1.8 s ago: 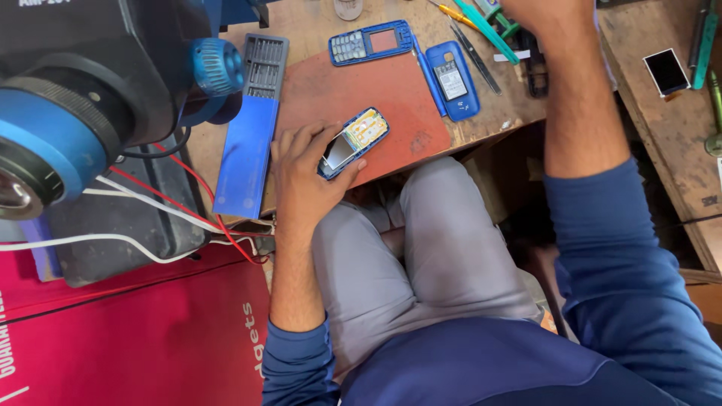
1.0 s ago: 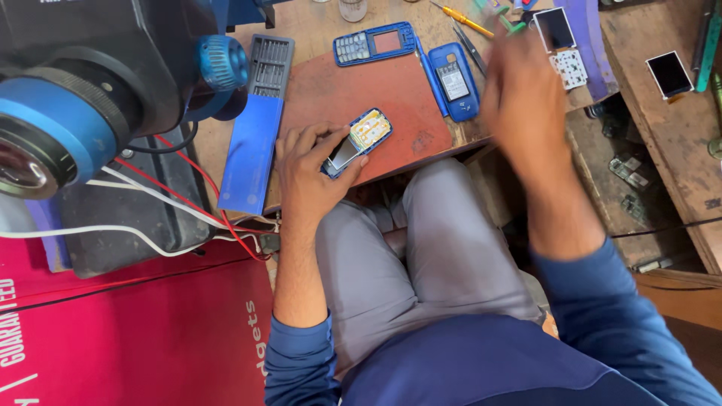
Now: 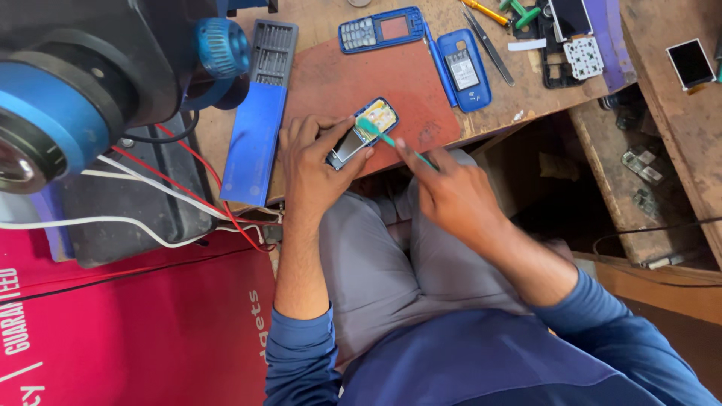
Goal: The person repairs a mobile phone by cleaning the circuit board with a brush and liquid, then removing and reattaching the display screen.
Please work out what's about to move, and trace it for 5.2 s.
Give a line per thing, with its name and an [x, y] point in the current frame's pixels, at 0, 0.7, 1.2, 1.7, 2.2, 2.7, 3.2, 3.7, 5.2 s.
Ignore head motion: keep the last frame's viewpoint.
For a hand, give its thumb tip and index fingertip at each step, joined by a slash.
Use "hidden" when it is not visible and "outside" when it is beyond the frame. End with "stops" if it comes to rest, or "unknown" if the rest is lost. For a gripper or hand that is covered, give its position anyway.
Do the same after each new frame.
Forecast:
phone circuit board with display: [362, 133] [375, 149] [378, 161] [404, 177] [421, 185] [433, 193] [442, 199] [469, 203] [468, 250]
blue phone inner frame: [369, 139] [382, 155] [385, 166] [410, 182] [427, 191] [439, 200] [449, 205] [475, 209] [472, 259]
green toothbrush: [397, 145] [429, 165] [426, 176] [460, 209] [492, 206] [498, 237] [524, 221] [552, 227] [670, 305]
left hand: [371, 152]/[353, 120] [381, 169]/[365, 137] [386, 180]/[367, 149] [410, 198]/[392, 168] [426, 207]/[410, 178] [439, 213]/[424, 186] [446, 218]/[432, 191] [471, 224]/[460, 196] [468, 265]/[458, 235]
right hand: [428, 178]/[401, 137] [443, 195]/[420, 154] [440, 197]/[419, 157] [467, 225]/[447, 183] [481, 228]/[462, 187] [497, 253]/[476, 211] [512, 237]/[499, 196] [538, 249]/[524, 208] [631, 319]/[647, 273]

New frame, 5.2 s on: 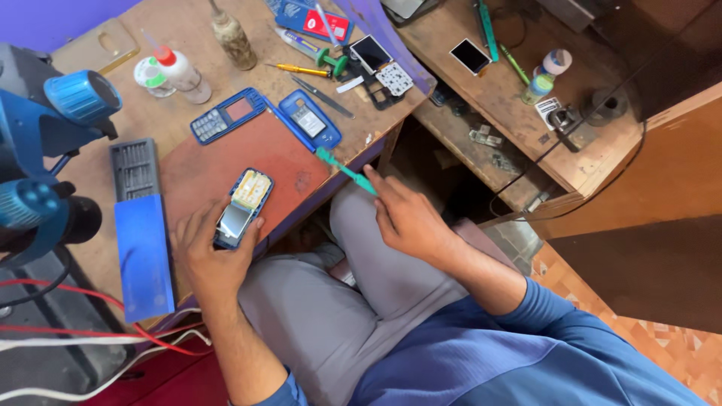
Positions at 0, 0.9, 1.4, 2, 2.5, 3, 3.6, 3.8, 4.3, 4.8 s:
phone circuit board with display: [244, 206] [285, 258] [302, 264] [292, 265] [283, 262] [283, 248] [289, 235] [288, 231] [278, 224] [260, 225]
blue phone inner frame: [252, 212] [294, 253] [313, 259] [304, 259] [294, 256] [294, 242] [301, 230] [300, 226] [297, 223] [280, 219]
green toothbrush: [347, 171] [303, 84] [295, 80] stops
dark metal tweezers: [323, 97] [323, 97] [323, 97] [323, 97] [309, 75] [367, 91] [371, 185] [371, 190] [347, 170] [339, 214]
left hand: [255, 219]/[223, 196] [313, 263]/[287, 243] [332, 265]/[310, 253] [321, 265]/[299, 252] [313, 262]/[291, 250] [313, 250]/[287, 233] [318, 237]/[288, 219] [320, 232]/[288, 214] [304, 223]/[293, 206] [281, 222]/[261, 193]
right hand: [375, 202]/[359, 164] [339, 103]/[339, 91] [343, 96]/[342, 85] [334, 99]/[335, 96] [324, 90]/[327, 84] [348, 104]/[356, 87] [341, 197]/[348, 179] [340, 202]/[347, 185] [328, 175]/[333, 158] [309, 234]/[312, 226]

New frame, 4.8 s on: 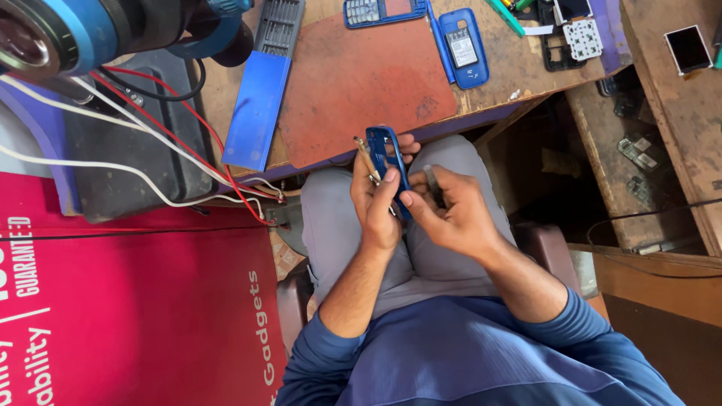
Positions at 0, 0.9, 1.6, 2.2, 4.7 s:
phone circuit board with display: [370, 166] [370, 184] [376, 200] [457, 324] [360, 112]
blue phone inner frame: [389, 169] [430, 154] [469, 152] [478, 154] [474, 47]
dark metal tweezers: [433, 186] [475, 171] [515, 173] [525, 174] [542, 33]
left hand: [393, 174]/[385, 135] [374, 193]/[396, 143] [385, 210]/[412, 165] [454, 350]/[505, 324] [363, 126]/[356, 91]
right hand: [409, 196]/[415, 190] [441, 171]/[442, 171] [475, 168]/[479, 169] [486, 169]/[492, 173] outside

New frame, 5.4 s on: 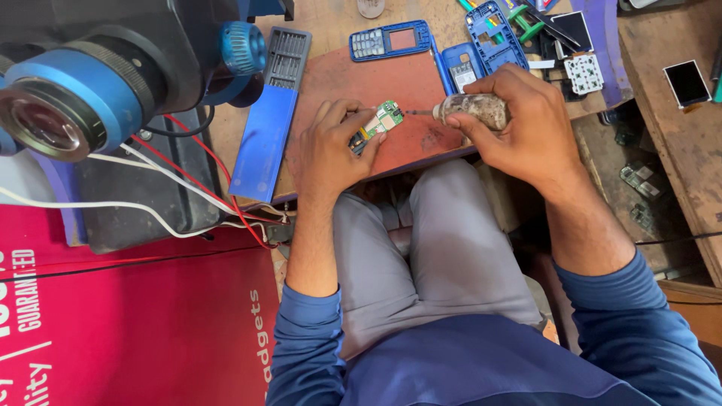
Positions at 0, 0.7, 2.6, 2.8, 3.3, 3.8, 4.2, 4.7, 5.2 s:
blue phone inner frame: [495, 38] [495, 38] [480, 14] [480, 12] [556, 5] stops
green toothbrush: [466, 6] [466, 6] [466, 6] [466, 6] [470, 4] [436, 63] [404, 118] [407, 114] [408, 133]
stained needle-tip liquid bottle: [474, 111] [473, 114] outside outside hidden hidden hidden hidden hidden
right hand: [455, 119]/[473, 90] [455, 122]/[473, 93] [466, 27]/outside [468, 42]/outside [487, 31]/[496, 24] [485, 10]/[491, 9] [429, 152]/[407, 118] [426, 156]/[412, 114] [424, 166]/[406, 127]

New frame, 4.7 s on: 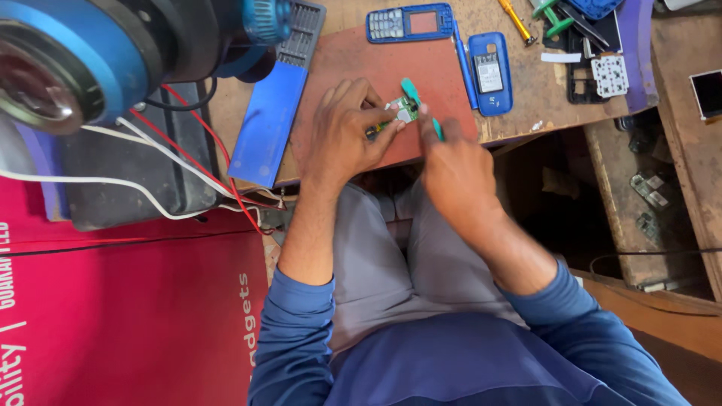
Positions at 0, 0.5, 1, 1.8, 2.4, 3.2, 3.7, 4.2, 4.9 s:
green toothbrush: [429, 115] [428, 136] [417, 119] [429, 114] [433, 130] [425, 147] [430, 153] [450, 114] [422, 130]
right hand: [443, 160]/[431, 114] [441, 171]/[426, 128] [437, 164]/[420, 117] [440, 154]/[431, 107] [440, 169]/[434, 118] [437, 196]/[431, 145] [444, 202]/[437, 148] [457, 153]/[447, 115] [438, 166]/[422, 121]

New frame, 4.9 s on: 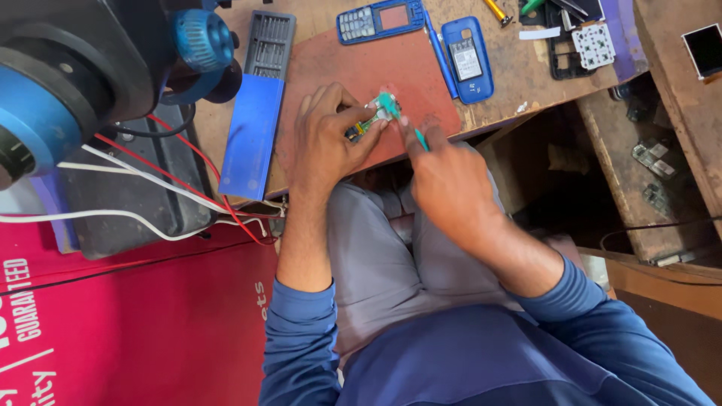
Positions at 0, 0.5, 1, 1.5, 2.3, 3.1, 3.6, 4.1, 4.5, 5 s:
green toothbrush: [406, 124] [392, 115] [406, 124] [405, 116] [405, 127] [414, 132] [393, 115] [392, 116] [407, 115] [427, 131]
right hand: [424, 159]/[402, 115] [417, 160]/[395, 111] [422, 173]/[409, 126] [420, 156]/[408, 110] [427, 170]/[407, 126] [432, 175]/[415, 124] [419, 161]/[397, 112] [416, 160]/[398, 111] [423, 153]/[406, 108] [447, 163]/[428, 127]

